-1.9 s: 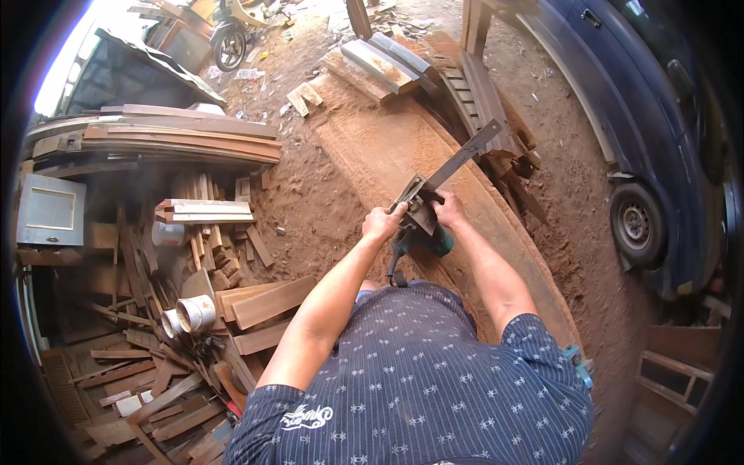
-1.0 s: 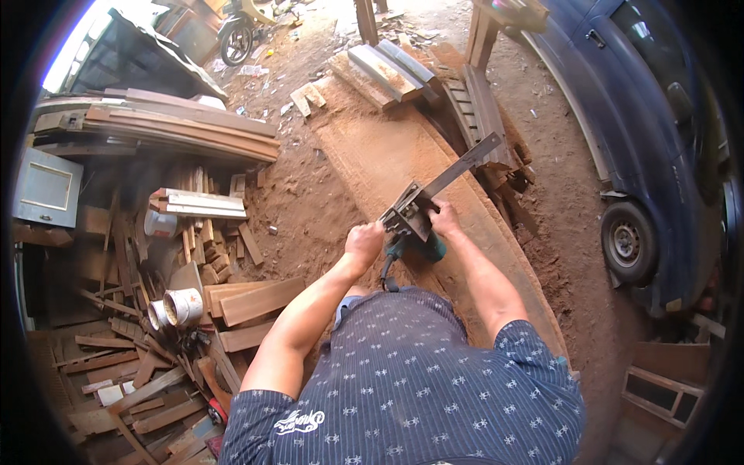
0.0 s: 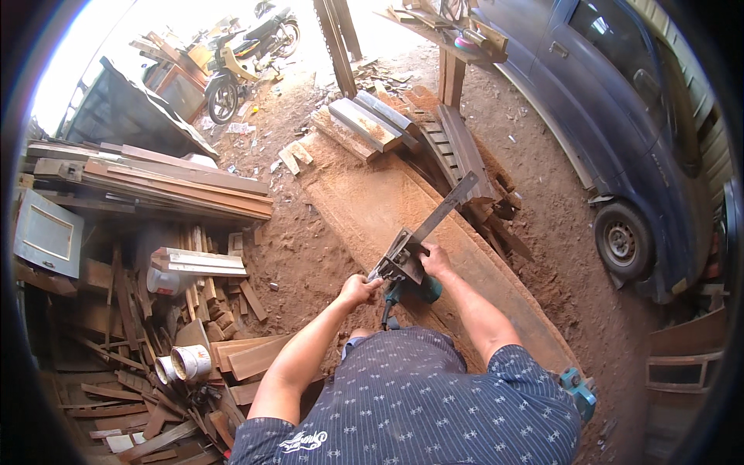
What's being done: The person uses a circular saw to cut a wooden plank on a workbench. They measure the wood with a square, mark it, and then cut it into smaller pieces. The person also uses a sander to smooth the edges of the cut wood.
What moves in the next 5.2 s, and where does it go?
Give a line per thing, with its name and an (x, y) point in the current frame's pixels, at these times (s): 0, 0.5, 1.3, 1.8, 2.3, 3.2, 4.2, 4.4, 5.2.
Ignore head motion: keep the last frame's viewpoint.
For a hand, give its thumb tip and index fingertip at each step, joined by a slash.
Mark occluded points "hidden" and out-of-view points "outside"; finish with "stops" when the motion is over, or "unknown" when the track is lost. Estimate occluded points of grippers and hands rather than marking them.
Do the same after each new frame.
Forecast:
teal circular saw: (406, 269) (408, 267) (400, 258) (385, 209) (386, 225) (394, 228) (383, 226) (386, 226) (386, 219)
metal try square with red handle: (441, 212) (462, 242) (480, 256) stops
wooden saw guide fence with metal rod: hidden hidden hidden outside outside (446, 66) (456, 199) (453, 199) (459, 210)
left hand: (381, 280)/(375, 287) (374, 276)/(378, 290) (371, 281)/(361, 293) (367, 179)/(378, 186) (378, 197)/(382, 197) (385, 199)/(387, 198) (370, 195)/(371, 185) (376, 197)/(377, 186) (375, 190)/(376, 184)
right hand: (419, 253)/(421, 243) (438, 274)/(442, 266) (413, 249)/(416, 263) (387, 209)/(393, 225) outside (413, 69)/(418, 80) (434, 212)/(450, 210) (434, 202)/(448, 204) (446, 203)/(449, 210)

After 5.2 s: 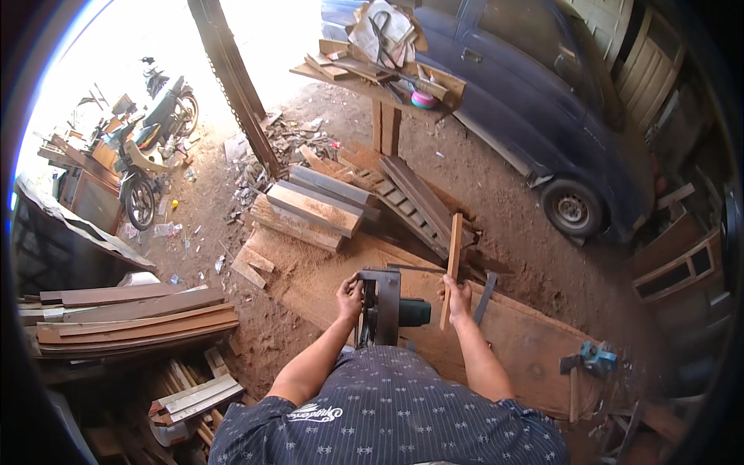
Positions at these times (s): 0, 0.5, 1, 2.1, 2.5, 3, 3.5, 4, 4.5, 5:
wooden saw guide fence with metal rod: (451, 271) (458, 273) (459, 278) (459, 276) (457, 275) (433, 272) (413, 272) stops
left hand: (362, 282)/(359, 274) (357, 283)/(354, 276) (358, 283)/(354, 276) (356, 283)/(353, 275) (355, 283)/(352, 274) (352, 282)/(354, 274) (350, 282)/(355, 276) (352, 280)/(357, 278) (342, 272)/(344, 273) (349, 268)/(355, 273)
right hand: (447, 277)/(449, 279) (454, 279)/(457, 281) (456, 284)/(458, 285) (456, 281)/(457, 283) (454, 282)/(457, 282) (429, 281)/(428, 281) (411, 283)/(409, 280) (409, 287)/(407, 284) (461, 331)/(476, 321) (476, 317)/(482, 314)

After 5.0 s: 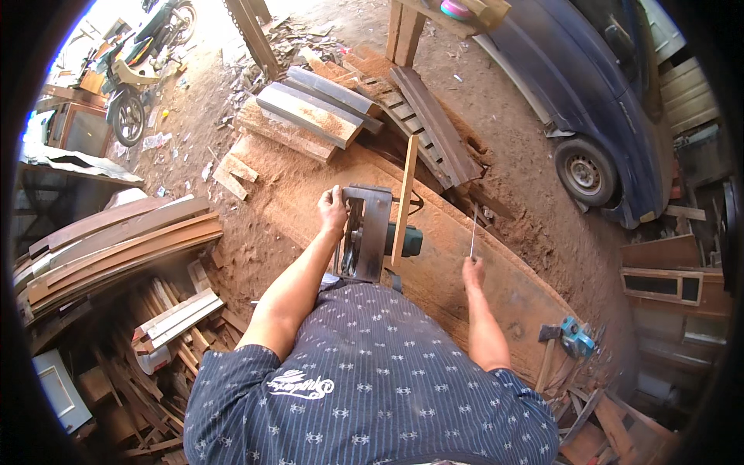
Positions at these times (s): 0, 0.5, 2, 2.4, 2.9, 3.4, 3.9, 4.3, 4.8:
metal try square with red handle: (473, 242) (414, 266) (409, 246) (410, 247) (413, 241) stops
right hand: (467, 259)/(474, 256) (437, 269)/(435, 270) (425, 243)/(430, 246) (425, 243)/(430, 246) (429, 238)/(433, 240) stops

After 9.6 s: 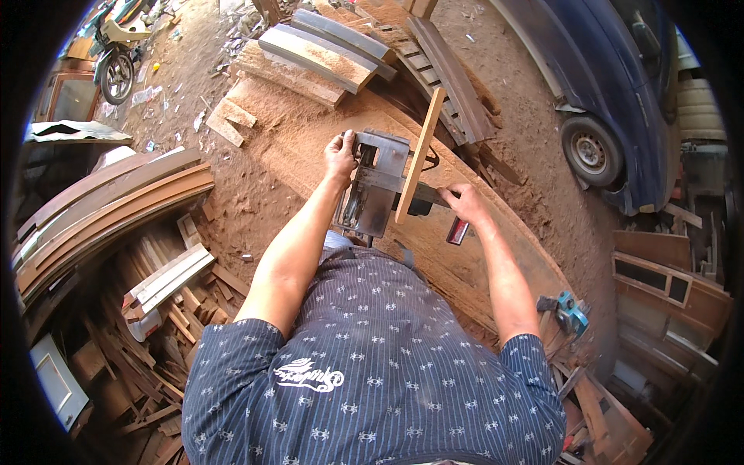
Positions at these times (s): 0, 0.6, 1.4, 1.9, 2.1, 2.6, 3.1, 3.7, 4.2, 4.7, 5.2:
teal circular saw: (375, 186) (374, 186) (373, 187) (369, 186) (370, 184) (375, 185) (357, 187) (352, 191) stops
metal try square with red handle: (423, 193) (422, 193) (420, 193) (438, 207) (457, 213) (498, 229) stops
wooden saw guide fence with metal rod: (420, 155) (418, 154) (416, 155) (401, 153) (402, 154) (407, 159) (376, 160) (357, 166) stops
left hand: (351, 131)/(355, 138) (349, 131)/(354, 138) (346, 132)/(352, 139) (338, 131)/(344, 141) (340, 131)/(346, 140) (348, 130)/(352, 140) (327, 135)/(330, 142) (318, 140)/(323, 146) (322, 137)/(329, 142) (315, 141)/(326, 143) (316, 139)/(326, 142)
right hand: (441, 192)/(447, 195) (440, 192)/(444, 193) (440, 193)/(444, 194) (455, 207)/(457, 210) (482, 223)/(483, 228) (472, 200)/(471, 199) (388, 156)/(377, 152) (371, 166)/(363, 161) (372, 166)/(363, 169) (375, 164)/(364, 166) (372, 160)/(363, 162)

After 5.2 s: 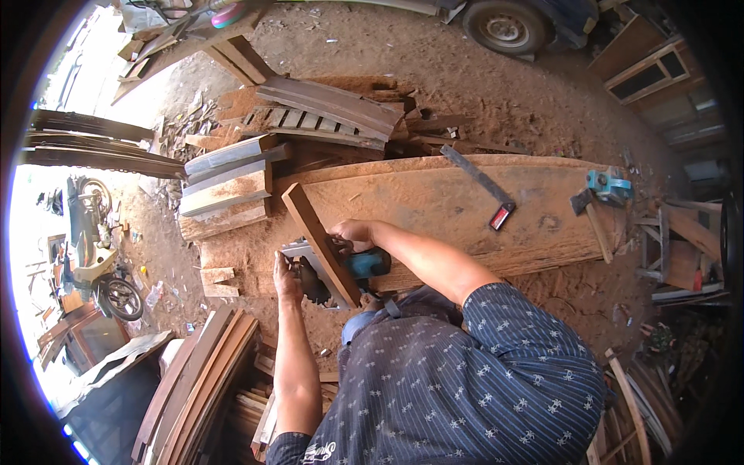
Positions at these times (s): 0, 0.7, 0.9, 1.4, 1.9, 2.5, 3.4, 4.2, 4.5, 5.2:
teal circular saw: (329, 270) (330, 267) (334, 268) (361, 275) (375, 283) (382, 283) (405, 238) (414, 312) (399, 371) (408, 399)
wooden saw guide fence with metal rod: (322, 245) (317, 245) (321, 249) (376, 271) (409, 302) (408, 270) (420, 195) (385, 292) (394, 398) (400, 403)
left hand: (277, 253)/(287, 247) (272, 247)/(286, 245) (283, 241)/(295, 250) (333, 238)/(330, 245) (369, 251)/(355, 251) (353, 237)/(356, 247) (381, 251)/(387, 258) (414, 308)/(426, 301) (367, 410)/(356, 394) (392, 416)/(391, 425)
right hand: (323, 237)/(317, 245) (318, 243)/(327, 247) (321, 245)/(326, 249) (366, 254)/(378, 256) (390, 274)/(392, 284) (472, 233)/(478, 216) (498, 257)/(500, 237) (445, 323)/(428, 324) (426, 355)/(416, 352) (418, 402)/(413, 396)

